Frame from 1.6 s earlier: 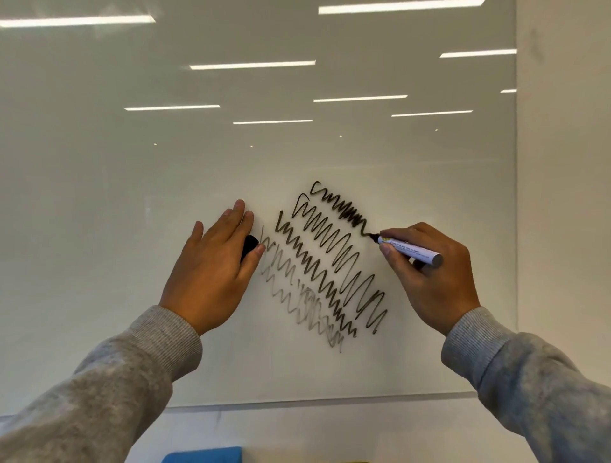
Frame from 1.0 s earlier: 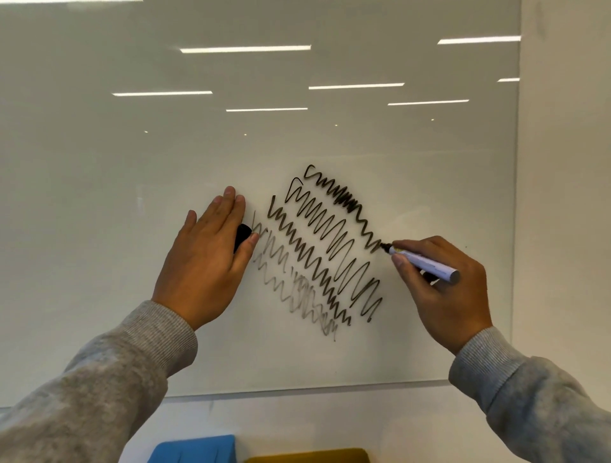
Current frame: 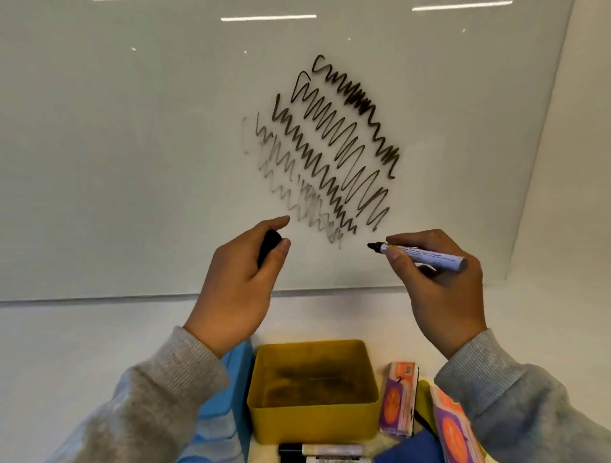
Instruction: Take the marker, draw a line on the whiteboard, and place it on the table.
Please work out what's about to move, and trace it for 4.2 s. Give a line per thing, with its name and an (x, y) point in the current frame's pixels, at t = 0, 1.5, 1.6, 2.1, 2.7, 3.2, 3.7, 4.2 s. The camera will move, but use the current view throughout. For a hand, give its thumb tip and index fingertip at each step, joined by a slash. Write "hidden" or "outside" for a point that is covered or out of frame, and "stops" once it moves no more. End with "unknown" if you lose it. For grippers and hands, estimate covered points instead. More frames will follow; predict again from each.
white-barrelled black marker: (418, 256) (356, 390) (351, 399) (348, 404) (341, 410) (338, 415) (330, 458) outside
black marker cap: (269, 245) (309, 393) (306, 395) (299, 402) (296, 408) (296, 414) (295, 451) outside
left hand: (285, 240)/(292, 214) (298, 380)/(315, 391) (294, 376)/(311, 393) (290, 368)/(305, 398) (284, 369)/(301, 401) (286, 378)/(301, 407) (298, 444)/(296, 455) outside
right hand: (390, 247)/(389, 238) (361, 392)/(356, 381) (350, 401)/(343, 389) (337, 408)/(334, 404) (329, 412)/(329, 413) (332, 418)/(330, 420) (323, 462)/(323, 459) (312, 456)/(309, 447)

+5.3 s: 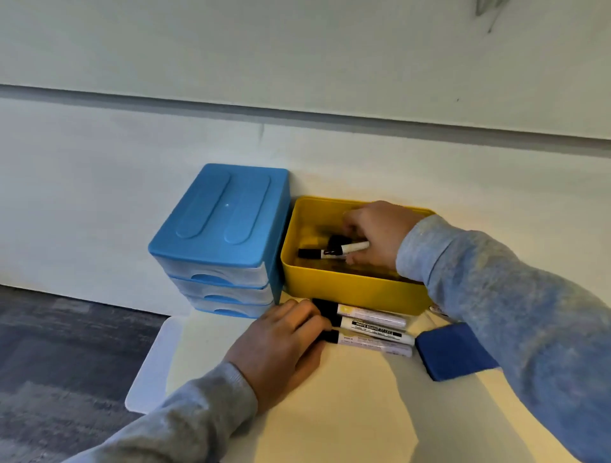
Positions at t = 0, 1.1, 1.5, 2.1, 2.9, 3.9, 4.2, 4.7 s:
Pilot marker with orange stripe: hidden (366, 226) (385, 239) (434, 244) (547, 174) hidden hidden outside
black Pilot marker cap: hidden (331, 221) (314, 254) (355, 263) (239, 124) outside outside outside
left hand: (326, 342)/(331, 327) (333, 337)/(338, 320) (340, 257)/(337, 229) (385, 279)/(345, 289) (263, 145)/(214, 162) outside outside outside
right hand: (343, 259)/(349, 238) (383, 232)/(387, 235) (401, 233)/(399, 230) (425, 222)/(398, 246) (580, 188)/(564, 188) unknown

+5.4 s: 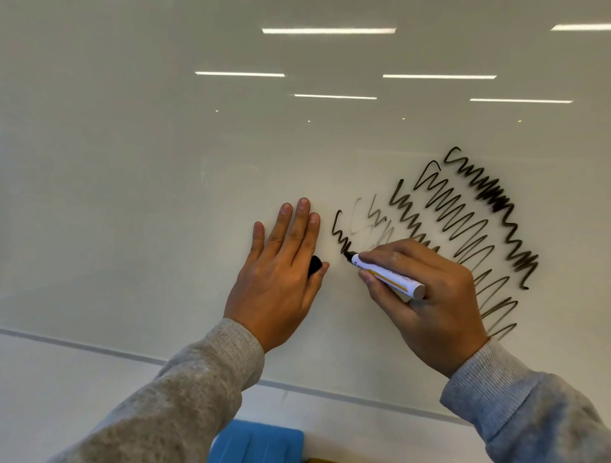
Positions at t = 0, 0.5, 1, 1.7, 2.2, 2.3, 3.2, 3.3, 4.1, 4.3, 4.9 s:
Pilot marker with orange stripe: (385, 275) (401, 285) (409, 306) (421, 333) (443, 355) (445, 367) (510, 413) (508, 442) outside outside outside
black Pilot marker cap: (314, 264) (315, 267) (316, 269) (316, 270) (318, 271) (318, 271) (331, 372) (338, 399) outside outside outside
left hand: (320, 264)/(308, 215) (319, 265)/(307, 217) (320, 266)/(307, 217) (318, 267)/(306, 218) (319, 269)/(308, 219) (320, 269)/(308, 219) (332, 361)/(321, 301) (337, 390)/(332, 329) outside outside outside
right hand: (371, 267)/(367, 252) (384, 278)/(377, 265) (389, 297)/(382, 283) (398, 325)/(391, 308) (417, 344)/(403, 327) (418, 353)/(404, 336) (462, 399)/(500, 376) (461, 425)/(504, 396) outside outside outside

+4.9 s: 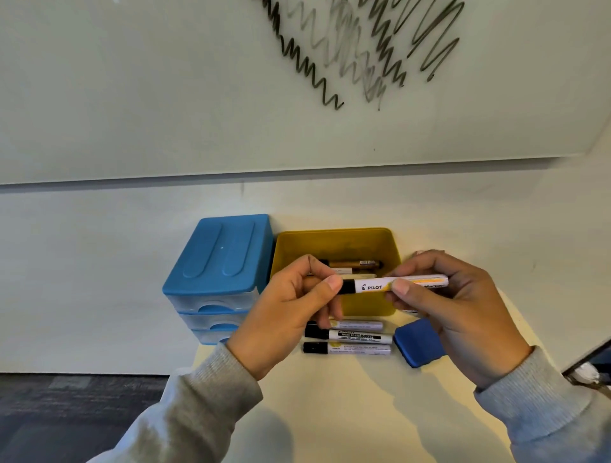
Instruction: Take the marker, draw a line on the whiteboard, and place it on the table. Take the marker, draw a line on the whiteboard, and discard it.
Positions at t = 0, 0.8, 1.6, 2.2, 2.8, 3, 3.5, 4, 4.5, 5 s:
Pilot marker with orange stripe: (391, 284) (354, 333) (346, 353) (341, 367) (341, 367) (341, 367) (341, 367) (341, 367) hidden hidden
plain white capless marker: (355, 276) (355, 276) (355, 276) (339, 281) (347, 244) (365, 228) (354, 256) (362, 267) (341, 144) outside
black Pilot marker cap: (346, 286) (316, 333) (313, 351) (306, 368) (306, 368) (306, 368) (306, 368) (306, 368) hidden hidden
left hand: (335, 277)/(338, 285) (310, 292)/(323, 307) (325, 359)/(320, 334) (322, 356)/(316, 337) (321, 351)/(314, 338) (318, 318)/(312, 306) (335, 284)/(331, 275) (338, 290)/(336, 280) (225, 85)/(212, 33) (184, 14)/outside
right hand: (397, 283)/(394, 275) (349, 319)/(357, 326) (338, 304)/(336, 302) (347, 277)/(350, 276) (344, 245)/(345, 245) (358, 228)/(362, 227) (355, 244)/(356, 253) (359, 262)/(354, 268) (325, 133)/(325, 143) outside

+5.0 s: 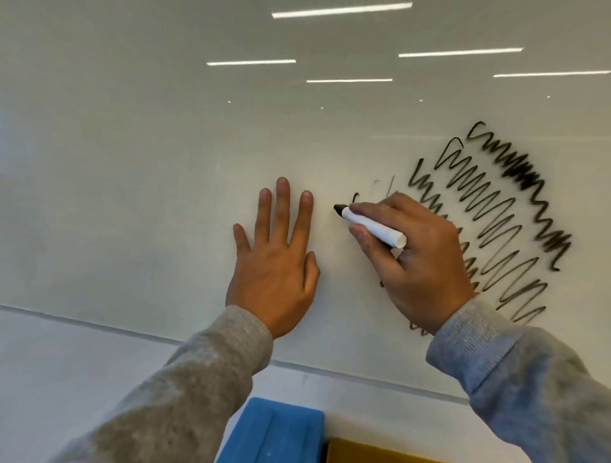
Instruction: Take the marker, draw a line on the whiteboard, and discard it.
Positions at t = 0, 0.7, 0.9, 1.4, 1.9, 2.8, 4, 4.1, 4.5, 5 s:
plain white capless marker: (370, 226) (374, 269) (379, 276) (385, 289) (391, 294) (415, 336) (430, 365) (440, 355) (437, 370) (482, 405)
left hand: (311, 248)/(299, 193) (310, 254)/(299, 196) (311, 255)/(300, 198) (320, 257)/(298, 201) (321, 261)/(300, 203) (320, 265)/(298, 208) (319, 268)/(298, 213) (319, 269)/(298, 213) (319, 271)/(297, 215) (320, 301)/(306, 237)
right hand: (361, 219)/(356, 203) (363, 265)/(356, 247) (368, 271)/(364, 251) (371, 287)/(366, 269) (377, 291)/(373, 274) (402, 335)/(392, 315) (419, 361)/(407, 338) (427, 352)/(414, 331) (424, 366)/(409, 350) (466, 402)/(474, 405)

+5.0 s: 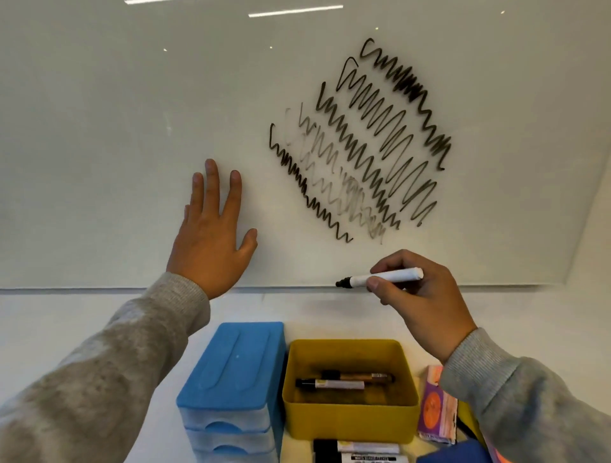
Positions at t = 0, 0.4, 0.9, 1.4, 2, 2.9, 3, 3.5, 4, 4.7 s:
plain white capless marker: (380, 279) (393, 373) (377, 444) (315, 431) outside outside outside hidden hidden hidden
black-capped marker with pale label: (330, 384) (330, 384) (330, 384) (330, 384) (330, 384) (330, 384) (330, 384) (330, 384) (330, 384) (349, 391)
left hand: (255, 227)/(231, 172) (322, 362)/(326, 335) (360, 453)/(362, 429) (303, 431)/(314, 412) (143, 460)/outside outside outside outside (281, 410)/(289, 409) (329, 398)/(333, 405)
right hand: (369, 279)/(373, 279) (381, 374)/(383, 373) (388, 448)/(379, 439) (332, 443)/(324, 438) outside outside outside outside (338, 374)/(336, 375) (357, 390)/(350, 380)

